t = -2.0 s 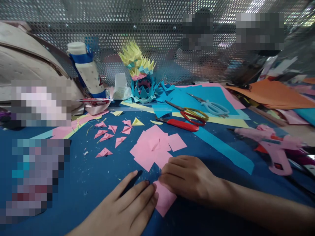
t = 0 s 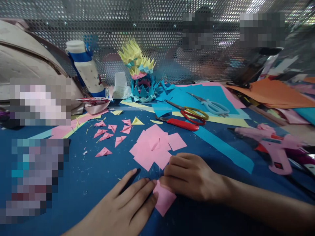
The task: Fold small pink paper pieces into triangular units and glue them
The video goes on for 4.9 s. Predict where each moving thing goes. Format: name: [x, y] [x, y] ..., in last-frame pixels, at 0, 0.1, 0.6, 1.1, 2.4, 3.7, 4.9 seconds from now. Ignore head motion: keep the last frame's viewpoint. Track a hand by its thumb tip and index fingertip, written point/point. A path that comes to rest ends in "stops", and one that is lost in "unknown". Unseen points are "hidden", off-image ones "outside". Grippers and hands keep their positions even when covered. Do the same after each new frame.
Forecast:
left hand: [151, 221]/[156, 196] outside/[156, 197] [151, 230]/[156, 197] outside/[156, 198] [154, 231]/[158, 201] [152, 227]/[156, 200] outside/[165, 207]
right hand: [163, 178]/[167, 182] [163, 179]/[167, 182] [165, 181]/[167, 184] [166, 189]/[165, 184] [164, 178]/[163, 184] [162, 181]/[165, 180] [164, 182]/[158, 183]

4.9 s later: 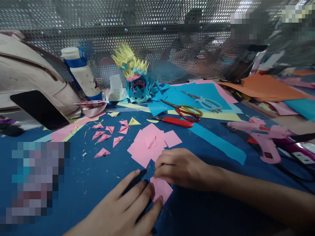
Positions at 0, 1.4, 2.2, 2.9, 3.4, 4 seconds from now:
small folded pink paper: [161, 189] [156, 197] [154, 190] stops
left hand: [162, 228]/[162, 200] [145, 203]/[155, 194] [150, 202]/[160, 197] [152, 206]/[160, 199] [149, 204]/[160, 197] [152, 207]/[162, 192]
right hand: [160, 177]/[155, 178] [158, 194]/[154, 190] [156, 186]/[157, 185] [164, 183]/[158, 183] [162, 187]/[158, 185] [157, 185]/[157, 183]

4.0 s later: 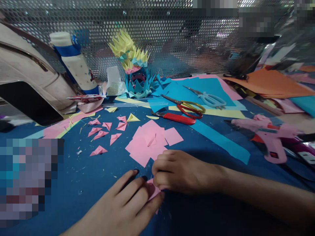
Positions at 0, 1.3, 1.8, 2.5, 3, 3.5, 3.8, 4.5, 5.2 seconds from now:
left hand: [152, 210]/[162, 193] [153, 215]/[161, 196] [153, 213]/[160, 193] [151, 211]/[160, 194] [152, 210]/[160, 194] [154, 208]/[160, 193] [152, 207]/[161, 193] [144, 216]/[153, 199] [144, 212]/[155, 197]
right hand: [157, 186]/[157, 183] [154, 184]/[155, 181] [154, 185]/[156, 180] [154, 185]/[155, 181] [162, 184]/[159, 179] [170, 198]/[160, 191] [169, 193]/[160, 189] [169, 194]/[160, 184] [162, 207]/[169, 205]

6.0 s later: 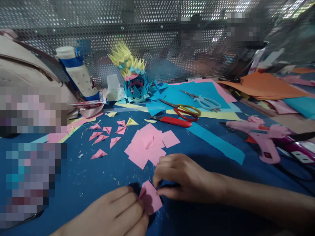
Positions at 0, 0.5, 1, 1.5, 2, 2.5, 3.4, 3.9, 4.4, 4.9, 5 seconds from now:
small folded pink paper: [151, 197] [155, 209] [159, 202] [158, 198] [159, 196] [160, 197] [158, 193] stops
right hand: [154, 193]/[157, 188] [152, 192]/[154, 191] [151, 185]/[154, 186] [157, 184]/[158, 187] [162, 188]/[164, 187] [165, 207]/[153, 186] [165, 192]/[165, 190] [166, 194]/[168, 191] [163, 190]/[166, 189] [160, 190]/[163, 187] [159, 191]/[162, 187]

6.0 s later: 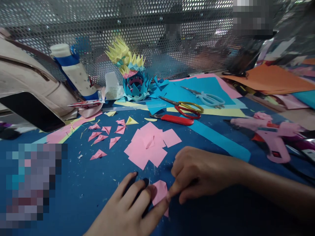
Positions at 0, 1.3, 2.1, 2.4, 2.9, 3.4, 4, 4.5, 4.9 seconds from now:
small folded pink paper: [160, 194] [160, 196] [159, 196] [159, 196] [159, 198] [167, 198] stops
left hand: [159, 212]/[168, 198] outside/[164, 199] outside/[164, 200] outside/[162, 198] [138, 202]/[155, 194] [145, 220]/[154, 212] [158, 231]/[161, 201] [160, 233]/[162, 198] [160, 226]/[160, 200]
right hand: [179, 210]/[168, 203] [165, 193]/[167, 192] [173, 201]/[163, 190] [173, 204]/[167, 198] [164, 215]/[169, 203] [170, 187]/[172, 194] [166, 181]/[163, 183] [170, 181]/[168, 182] [167, 185]/[173, 187]

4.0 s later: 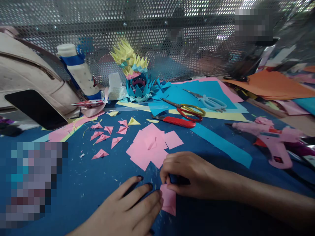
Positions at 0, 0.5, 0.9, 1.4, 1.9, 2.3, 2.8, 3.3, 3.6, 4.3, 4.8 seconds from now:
left hand: [160, 233]/[163, 203] [162, 234]/[163, 200] [162, 228]/[162, 202] [159, 223]/[163, 200] [163, 232]/[163, 201] outside/[162, 200] [163, 234]/[162, 202] outside/[162, 201] outside/[163, 201] stops
right hand: [168, 182]/[165, 185] [172, 183]/[170, 184] [169, 187]/[175, 189] [172, 181]/[173, 183] [169, 184]/[175, 186] [168, 180]/[176, 187] [172, 186]/[178, 188] [172, 188]/[175, 188] [173, 191]/[183, 191] [165, 184]/[168, 183] [167, 184]/[170, 187]

